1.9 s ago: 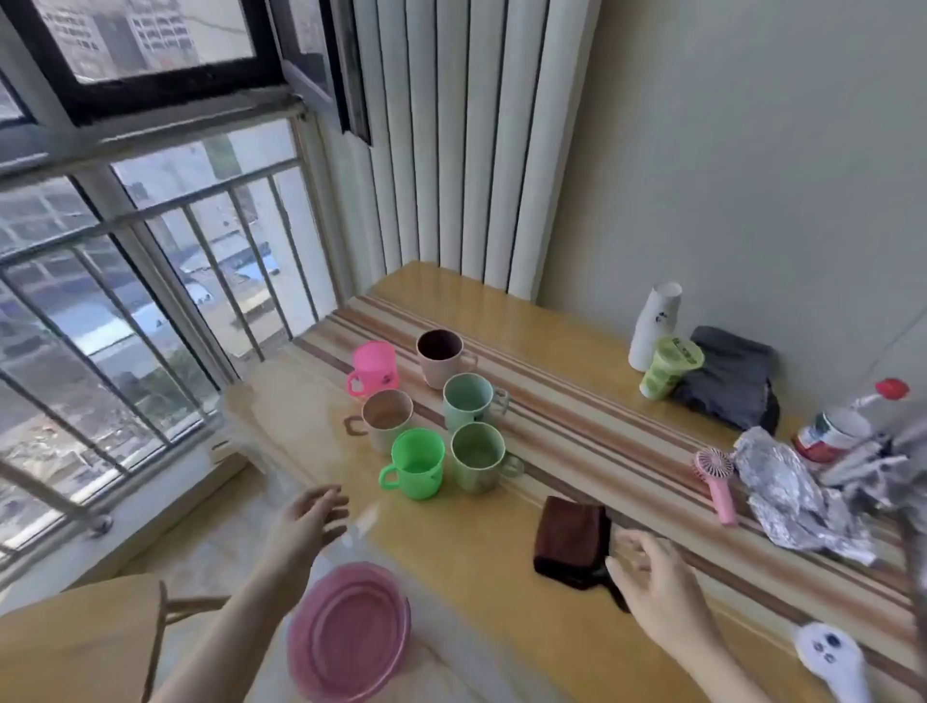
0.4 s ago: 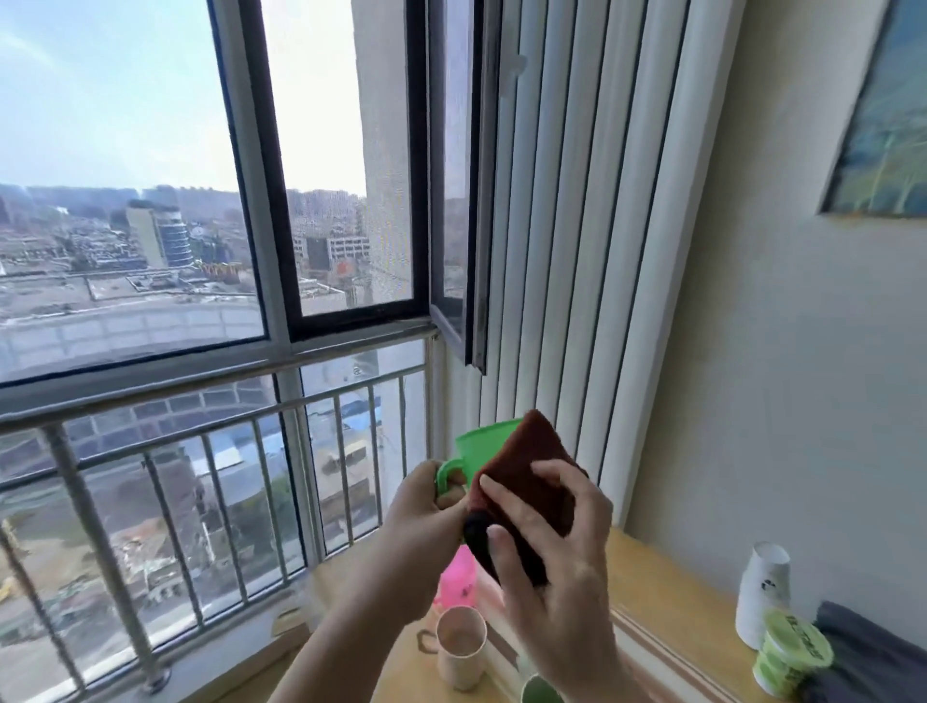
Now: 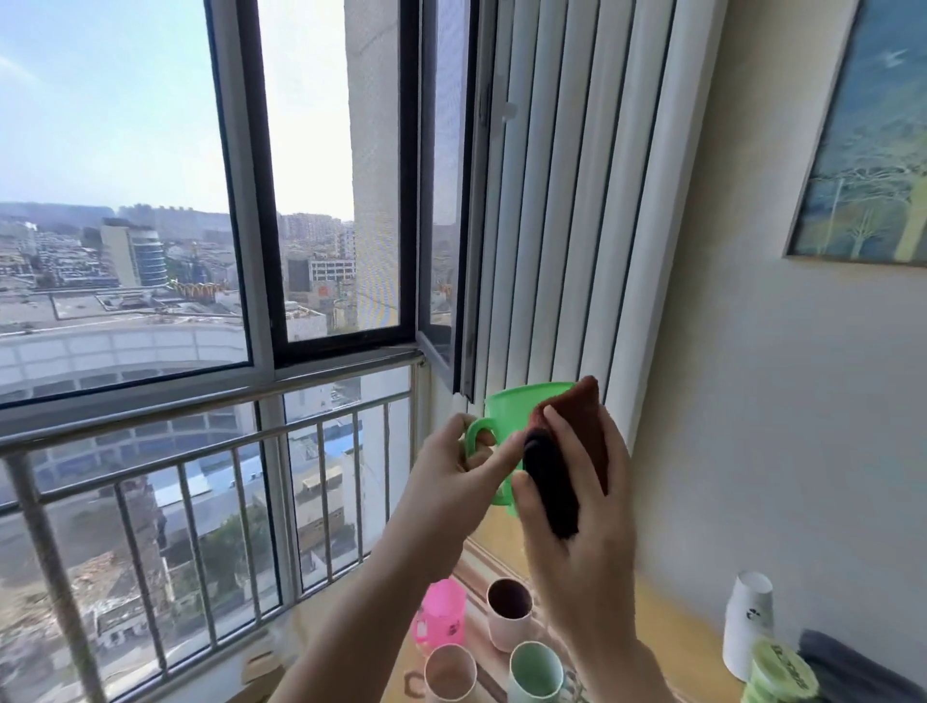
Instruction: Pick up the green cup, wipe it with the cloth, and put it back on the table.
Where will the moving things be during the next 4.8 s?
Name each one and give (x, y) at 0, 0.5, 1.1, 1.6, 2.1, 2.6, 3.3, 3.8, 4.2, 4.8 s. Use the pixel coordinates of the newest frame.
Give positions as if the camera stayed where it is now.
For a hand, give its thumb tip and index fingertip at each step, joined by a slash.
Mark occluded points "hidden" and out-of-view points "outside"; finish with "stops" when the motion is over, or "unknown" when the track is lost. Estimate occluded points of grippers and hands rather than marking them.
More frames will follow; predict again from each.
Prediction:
bright green plastic cup: (519, 429) (526, 410) (529, 445) (530, 458) (507, 426) (507, 431) (524, 439) (543, 429) (545, 441) (567, 432)
reddish-brown cloth with black trim: (566, 451) (575, 420) (584, 448) (594, 461) (559, 455) (628, 510) (595, 464) (604, 441) (585, 450) (624, 463)
left hand: (527, 424)/(501, 450) (531, 393)/(501, 409) (543, 413)/(550, 395) (558, 424)/(541, 404) (516, 393)/(489, 398) (492, 398)/(499, 407) (564, 435)/(527, 417) (540, 424)/(540, 404) (555, 421)/(549, 402) (529, 424)/(544, 408)
right hand: (524, 469)/(545, 408) (541, 445)/(554, 374) (555, 458)/(579, 385) (573, 466)/(577, 401) (545, 483)/(552, 420) (627, 506)/(599, 463) (584, 467)/(602, 403) (585, 462)/(592, 394) (572, 490)/(579, 419) (596, 492)/(632, 420)

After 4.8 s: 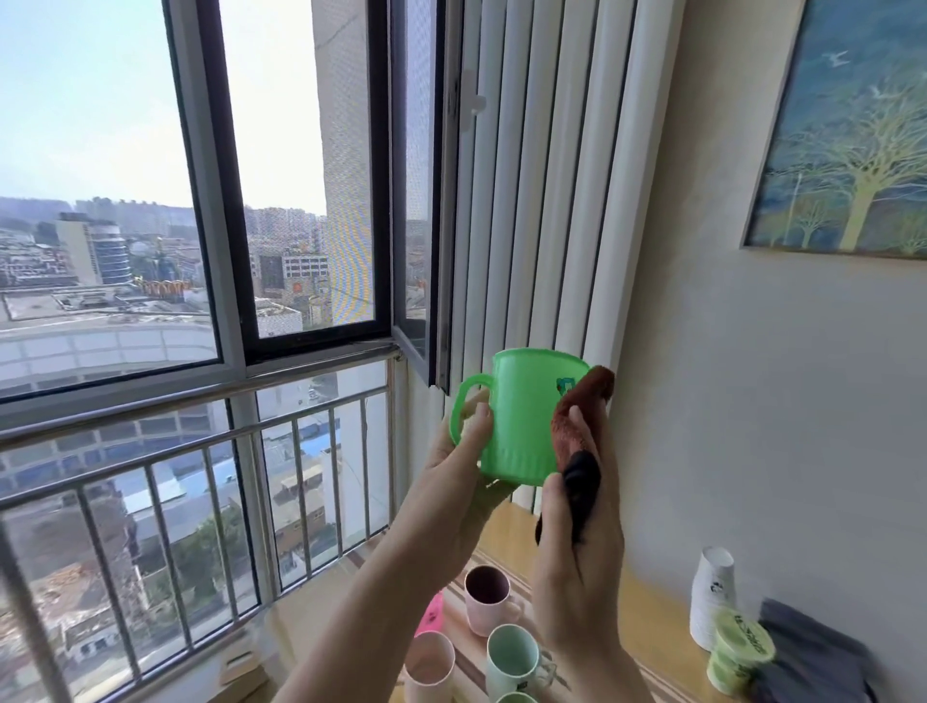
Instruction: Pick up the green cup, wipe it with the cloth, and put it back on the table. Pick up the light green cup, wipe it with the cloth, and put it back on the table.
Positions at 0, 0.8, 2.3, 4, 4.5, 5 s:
bright green plastic cup: (529, 416) (510, 464) outside hidden hidden hidden
reddish-brown cloth with black trim: (579, 442) (574, 494) outside hidden hidden hidden
left hand: (493, 410)/(509, 394) (513, 466)/(502, 444) outside unknown
right hand: (554, 471)/(585, 400) (538, 512)/(555, 453) outside unknown

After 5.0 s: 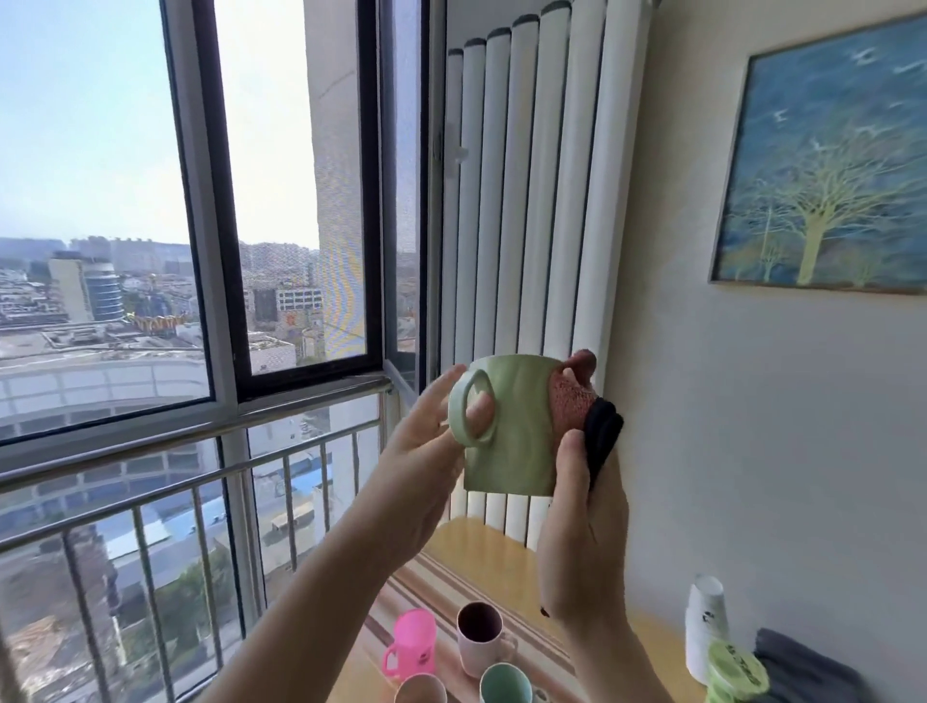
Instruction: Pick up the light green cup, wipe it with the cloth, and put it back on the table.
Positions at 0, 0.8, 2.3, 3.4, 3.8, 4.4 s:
light green wavy cup with round handle: hidden (507, 419) (484, 443) (502, 462) (512, 456) (520, 441)
reddish-brown cloth with black trim: hidden (578, 405) (555, 443) (650, 443) (584, 455) (578, 468)

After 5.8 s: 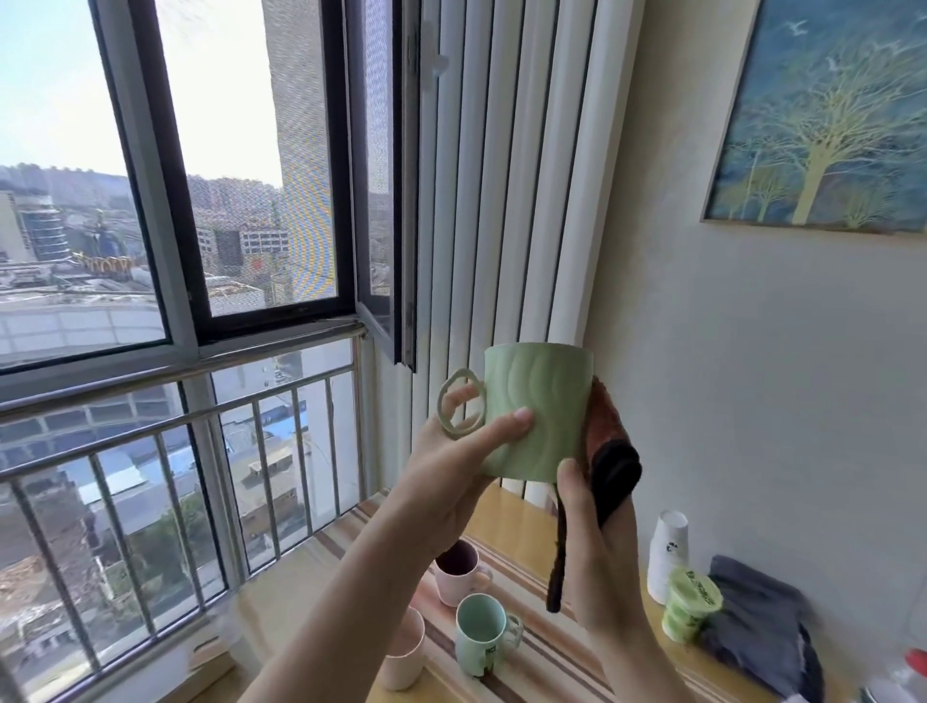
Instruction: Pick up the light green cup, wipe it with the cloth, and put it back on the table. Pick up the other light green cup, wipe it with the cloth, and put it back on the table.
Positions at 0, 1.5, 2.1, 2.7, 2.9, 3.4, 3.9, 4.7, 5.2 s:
light green wavy cup with round handle: (536, 410) (554, 456) (559, 480) (528, 564) (499, 636) (567, 677) (570, 690) (562, 683) (562, 683)
mint green cup with sticker and angular handle: (481, 632) (481, 632) (481, 632) (481, 632) (481, 632) (481, 632) (481, 632) (486, 596) (490, 497)
reddish-brown cloth with black trim: (607, 454) (626, 456) (613, 505) (581, 603) (579, 633) (630, 640) (601, 642) (561, 606) (530, 468)
left hand: (528, 424)/(510, 390) (579, 475)/(560, 440) (576, 493)/(544, 475) (554, 595)/(497, 539) (524, 676)/(473, 609) outside/(558, 663) outside/(555, 656) (509, 608)/(475, 578) (496, 457)/(474, 463)
right hand: (552, 460)/(570, 394) (594, 468)/(585, 422) (609, 482)/(576, 468) (573, 583)/(556, 582) (576, 620)/(565, 633) (625, 658)/(617, 647) (592, 658)/(591, 641) (541, 610)/(548, 593) (516, 490)/(514, 456)

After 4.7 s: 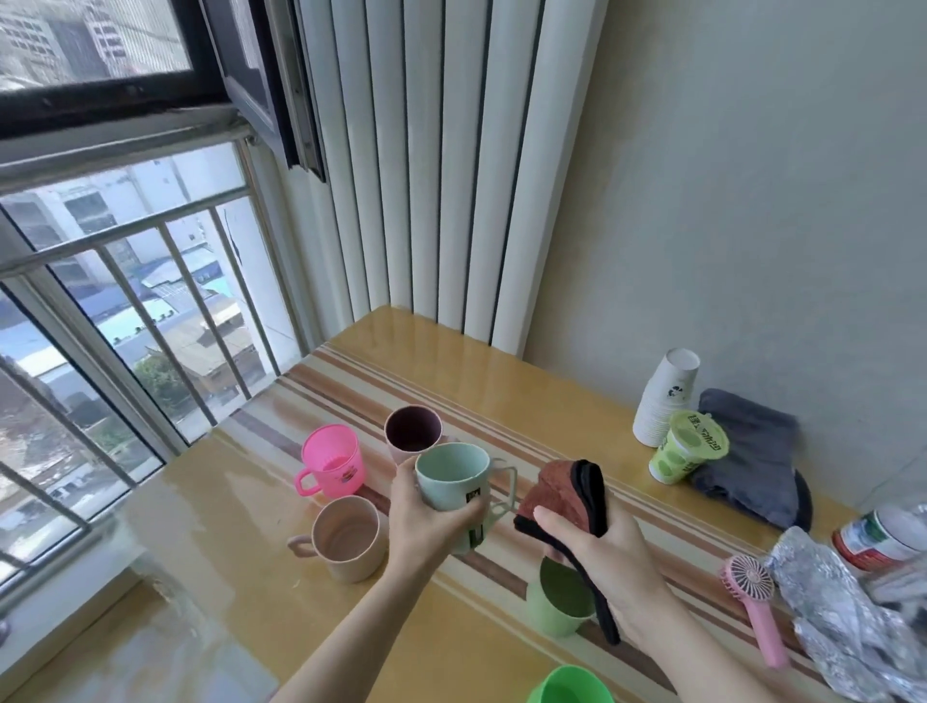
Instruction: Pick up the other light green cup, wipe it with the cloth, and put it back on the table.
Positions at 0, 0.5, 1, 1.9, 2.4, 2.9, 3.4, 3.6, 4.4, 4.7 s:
mint green cup with sticker and angular handle: (455, 493) (459, 392) (680, 317) (568, 56) hidden (493, 129) (679, 113) (631, 120) (496, 191) (602, 189)
reddish-brown cloth with black trim: (565, 502) (565, 323) outside (839, 20) outside hidden (836, 229) (847, 166) outside (917, 112)
left hand: (487, 499)/(438, 462) (469, 301)/(421, 315) (732, 176)/(464, 77) (611, 78)/(432, 35) unknown
right hand: (536, 510)/(544, 485) (522, 375)/(528, 296) outside (785, 7)/outside outside unknown

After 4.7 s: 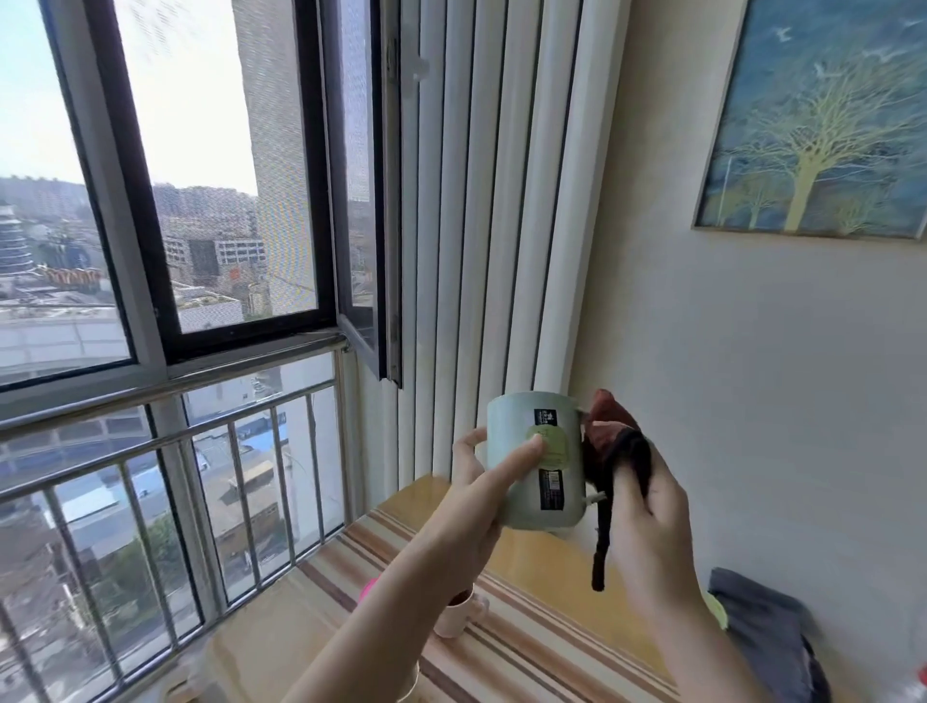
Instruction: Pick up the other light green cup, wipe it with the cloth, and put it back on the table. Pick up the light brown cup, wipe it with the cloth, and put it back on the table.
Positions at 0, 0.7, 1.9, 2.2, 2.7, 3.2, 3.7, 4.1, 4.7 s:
mint green cup with sticker and angular handle: (535, 459) (498, 417) (508, 495) (489, 590) (534, 659) (544, 657) stops
light brown cup: (410, 684) (410, 684) (410, 684) (410, 684) (410, 684) (410, 684) (389, 679) (387, 631) (458, 474)
reddish-brown cloth with black trim: (613, 446) (600, 531) (561, 536) (597, 619) (614, 654) (584, 622) (468, 635) (466, 605) (488, 436)
left hand: (545, 446)/(507, 425) (527, 399)/(508, 401) (533, 486)/(504, 479) (524, 605)/(476, 567) (551, 696)/(526, 640) (506, 697)/(498, 631) outside/(369, 638) (397, 654)/(374, 609) (446, 462)/(444, 467)
right hand: (617, 441)/(588, 416) (619, 501)/(594, 483) (566, 605)/(549, 514) (613, 668)/(578, 603) (614, 649)/(608, 630) (582, 603)/(580, 610) (479, 606)/(477, 627) (479, 575)/(479, 603) (493, 439)/(493, 426)

